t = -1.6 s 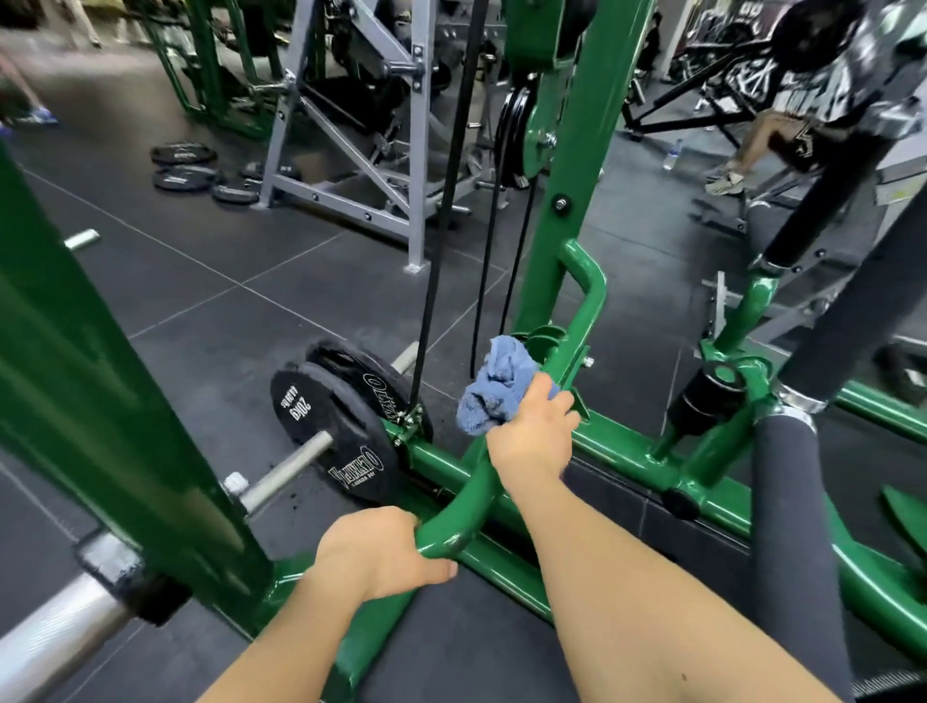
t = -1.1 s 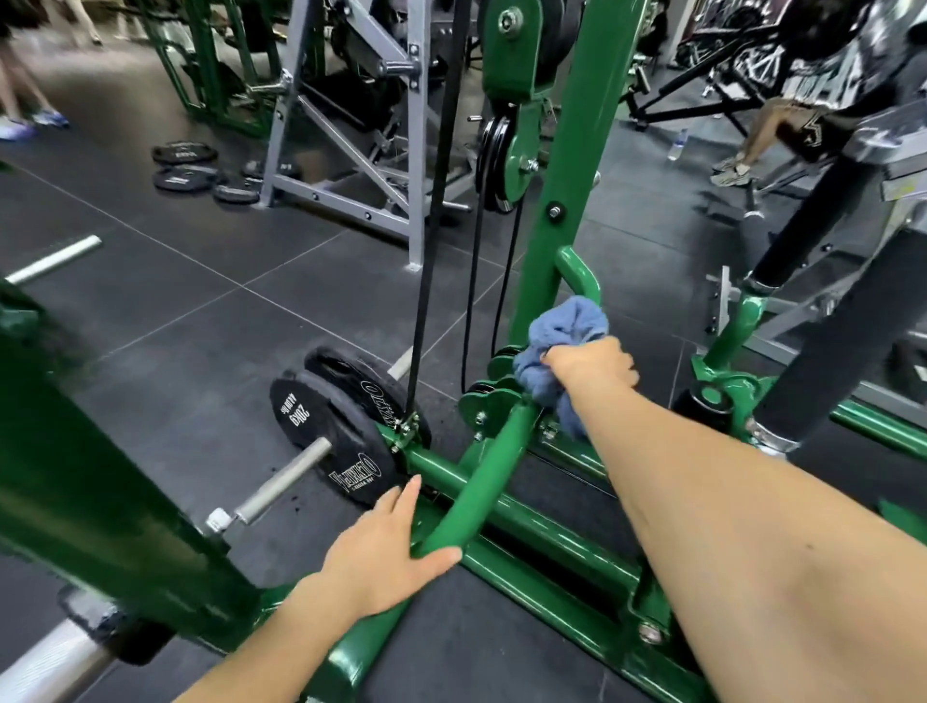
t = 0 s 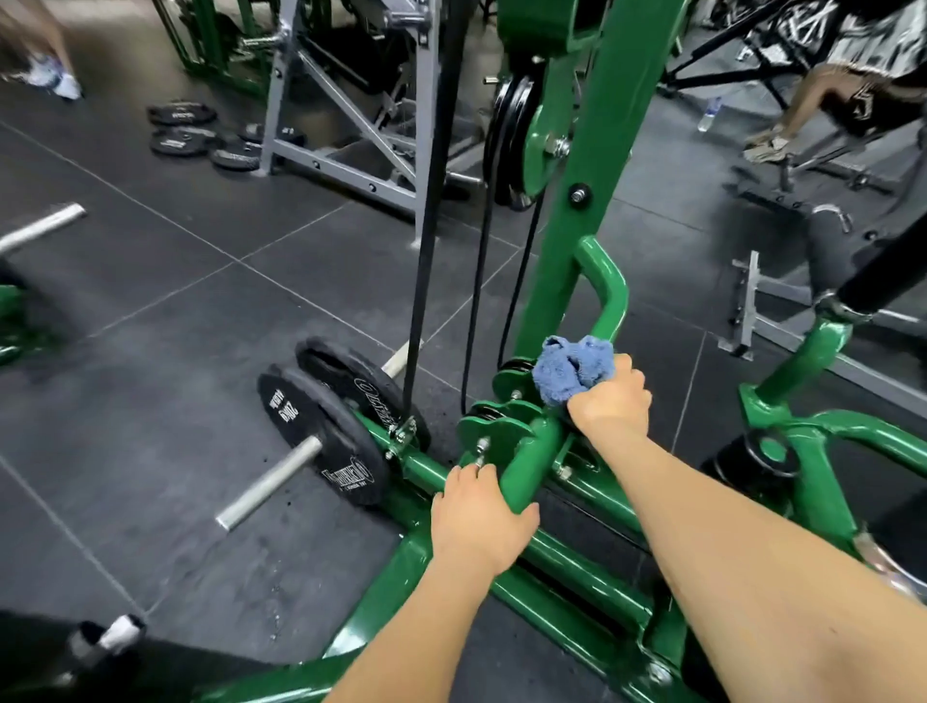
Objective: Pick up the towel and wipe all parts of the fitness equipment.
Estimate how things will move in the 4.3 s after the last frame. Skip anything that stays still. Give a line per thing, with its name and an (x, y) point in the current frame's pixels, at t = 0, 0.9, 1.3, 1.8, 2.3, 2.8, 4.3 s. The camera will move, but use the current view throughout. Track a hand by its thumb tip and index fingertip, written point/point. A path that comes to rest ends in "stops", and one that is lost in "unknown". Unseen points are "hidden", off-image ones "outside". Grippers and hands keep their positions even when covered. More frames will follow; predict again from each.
blue towel: (571, 368) (472, 448) (478, 454) (473, 496) (481, 551) (662, 75) outside
left hand: (536, 501)/(496, 479) (508, 528)/(483, 519) (530, 536)/(468, 509) (454, 622)/(424, 545) (388, 518)/(396, 473) (467, 171)/(441, 141) (517, 167)/(506, 135)
right hand: (576, 395)/(608, 370) (455, 451)/(442, 435) (499, 458)/(489, 410) (497, 524)/(515, 475) (446, 563)/(469, 527) (621, 98)/(655, 90) outside

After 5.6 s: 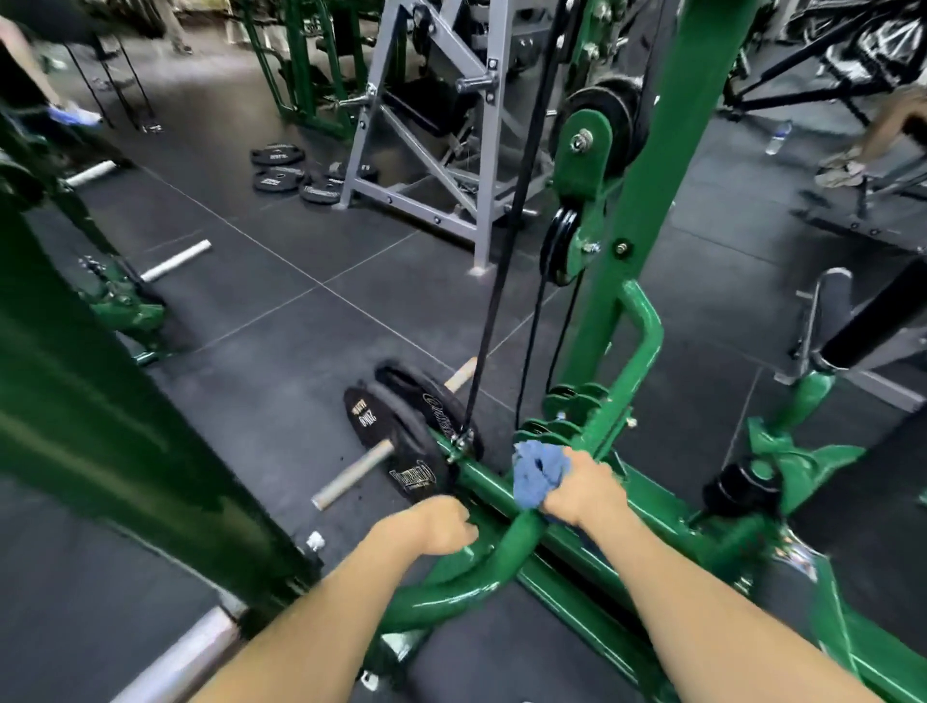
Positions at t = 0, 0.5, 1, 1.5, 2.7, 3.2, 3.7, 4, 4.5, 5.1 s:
blue towel: (537, 471) (507, 515) (531, 481) (577, 537) (444, 649) (383, 560) (375, 560) (357, 514) (368, 534) (345, 468)
left hand: (470, 520)/(454, 526) (470, 580)/(450, 570) (466, 578)/(445, 568) (516, 575)/(519, 509) (375, 661)/(393, 584) outside/(310, 644) (335, 596)/(228, 549) (303, 572)/(209, 548) (300, 580)/(228, 556) (301, 584)/(232, 552)
right hand: (531, 485)/(546, 464) (515, 533)/(530, 500) (536, 517)/(556, 501) (550, 527)/(560, 535) (414, 636)/(434, 629) (359, 562)/(388, 529) (330, 548)/(337, 542) (298, 511)/(294, 505) (320, 541)/(330, 534) (298, 487)/(304, 468)

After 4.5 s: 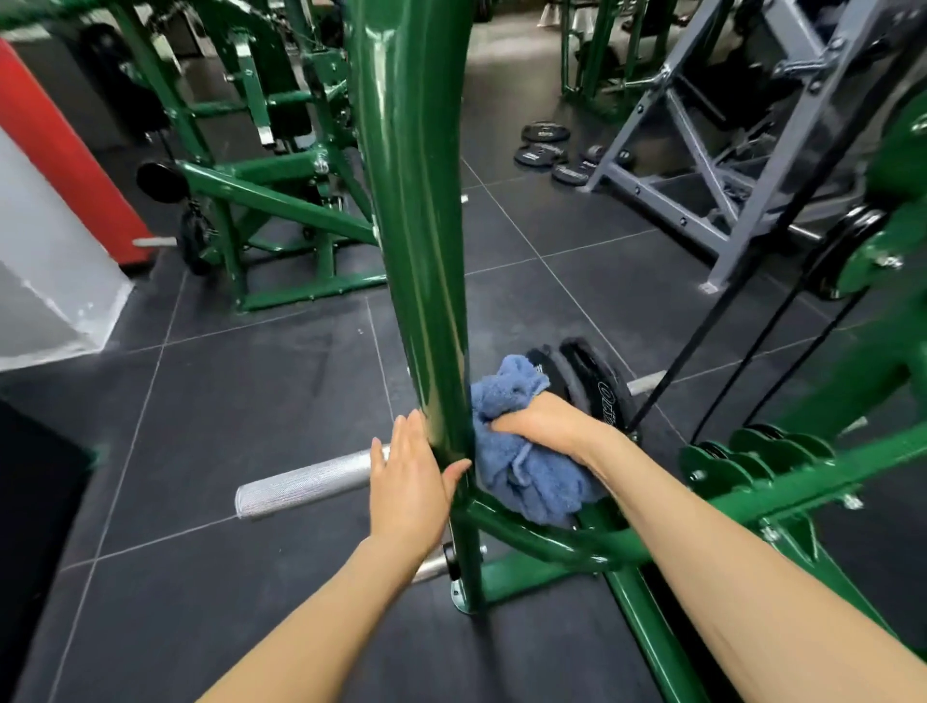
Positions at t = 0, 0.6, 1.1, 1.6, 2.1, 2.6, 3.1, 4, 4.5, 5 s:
blue towel: (521, 446) (523, 388) (505, 440) (512, 437) (517, 470) (533, 290) (472, 448) (413, 435) (320, 106) (424, 461)
left hand: (461, 452)/(422, 411) (460, 456)/(426, 410) (460, 456)/(420, 411) (485, 546)/(463, 483) (478, 507)/(488, 477) (389, 435)/(400, 410) (404, 406)/(411, 342) (386, 362)/(425, 304) (428, 310)/(427, 327) (379, 394)/(426, 339)
right hand: (487, 429)/(492, 432) (485, 384)/(493, 374) (493, 411)/(484, 432) (488, 450)/(488, 428) (492, 463)/(489, 458) (493, 307)/(520, 274) (428, 463)/(448, 436) (418, 454)/(388, 452) (312, 167)/(329, 79) (416, 488)/(408, 417)

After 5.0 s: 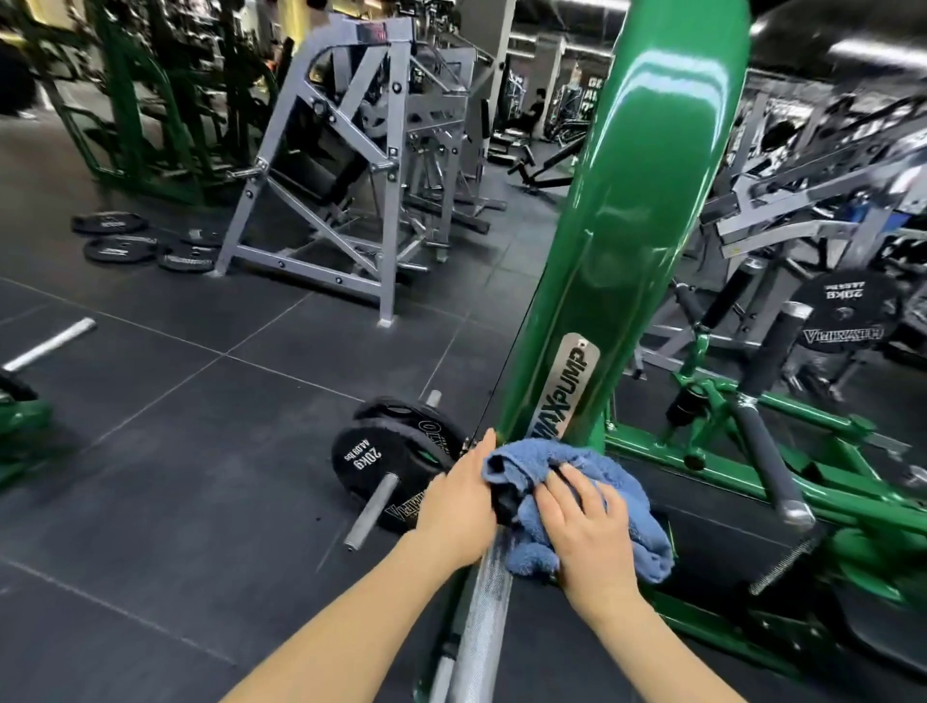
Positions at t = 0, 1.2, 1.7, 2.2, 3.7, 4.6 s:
blue towel: (579, 500) (532, 538) (528, 519) (585, 564) (491, 526) (482, 515)
left hand: (486, 499)/(490, 428) (512, 562)/(493, 510) (511, 559)/(501, 516) (510, 539)/(478, 498) (489, 533)/(489, 525) (502, 483)/(501, 501)
right hand: (569, 532)/(550, 483) (532, 550)/(527, 537) (527, 538)/(529, 516) (566, 567)/(589, 536) (449, 553)/(501, 500) (444, 568)/(461, 527)

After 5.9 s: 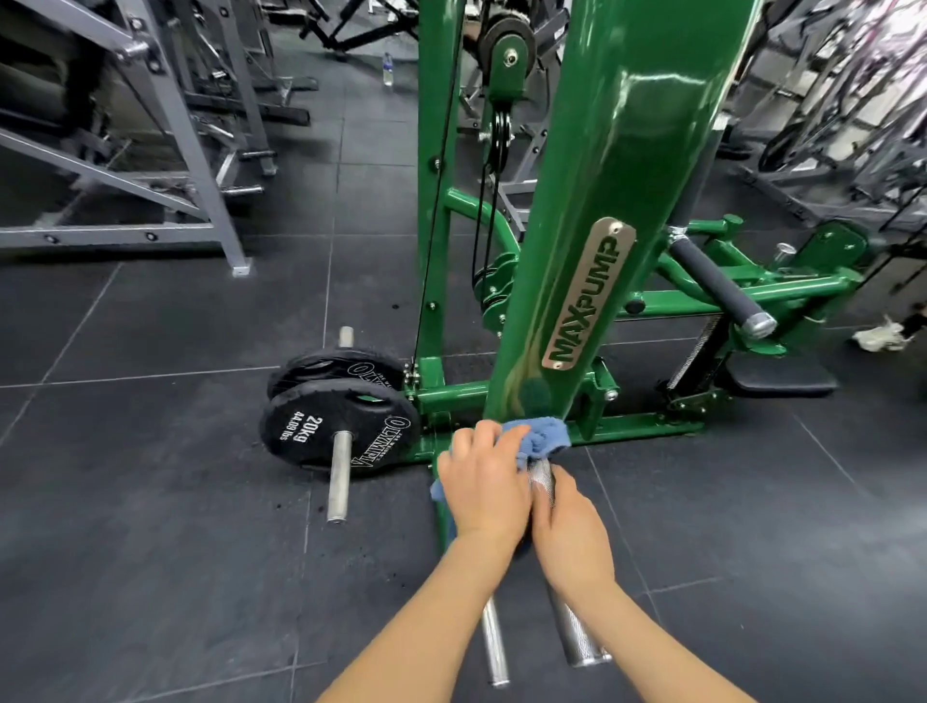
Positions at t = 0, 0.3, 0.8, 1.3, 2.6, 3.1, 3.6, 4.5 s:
blue towel: (519, 449) (475, 472) (508, 506) (507, 566) (514, 510) (540, 643) outside outside
left hand: (512, 477)/(522, 444) (523, 480)/(533, 464) (490, 466)/(493, 470) (504, 490)/(506, 504) (537, 496)/(551, 484) outside/(592, 676) outside/(681, 642) outside
right hand: (538, 480)/(538, 475) (539, 482)/(540, 482) (539, 481)/(538, 478) (540, 480)/(540, 476) (643, 514)/(623, 517) (634, 572)/(620, 583) (666, 686)/(622, 674) (586, 686)/(580, 696)

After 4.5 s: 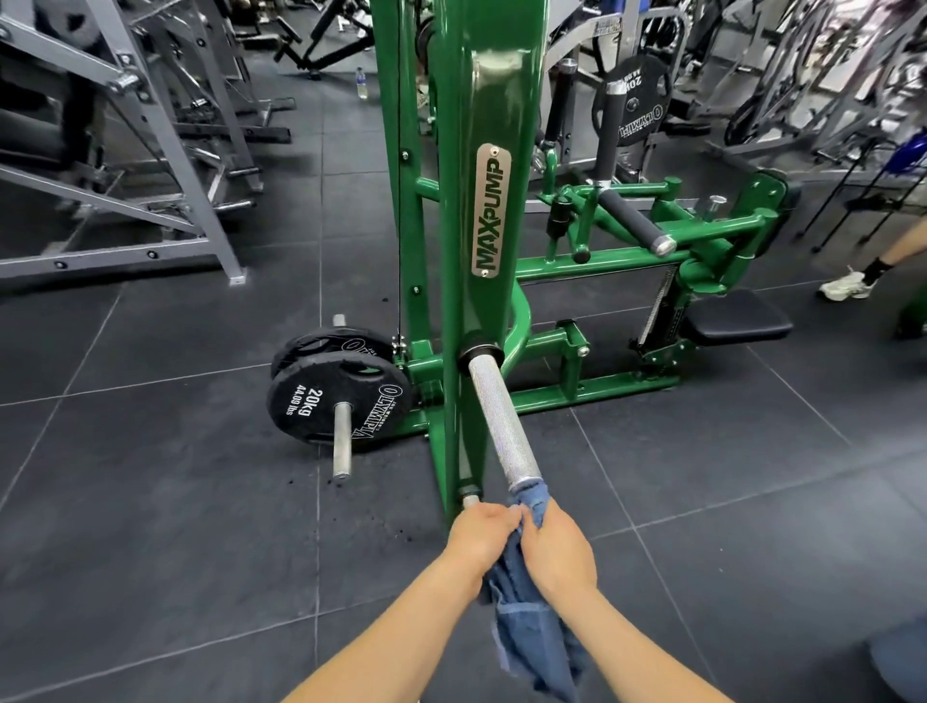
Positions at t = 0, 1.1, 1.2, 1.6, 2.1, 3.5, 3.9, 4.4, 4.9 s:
blue towel: (529, 594) (521, 475) (516, 393) (497, 404) (513, 396) (439, 483) (371, 358) (375, 240) (451, 115)
left hand: (527, 511)/(520, 532) (489, 384)/(479, 380) (491, 381)/(468, 372) (492, 377)/(472, 363) (489, 375)/(479, 364) (431, 446)/(457, 475) (363, 355)/(367, 342) (376, 238)/(376, 228) (419, 251)/(440, 271)
right hand: (524, 505)/(523, 517) (511, 395)/(504, 388) (505, 377)/(501, 372) (501, 368)/(495, 369) (497, 365)/(497, 369) (456, 414)/(450, 412) (403, 352)/(385, 312) (342, 224)/(378, 189) (435, 170)/(418, 119)

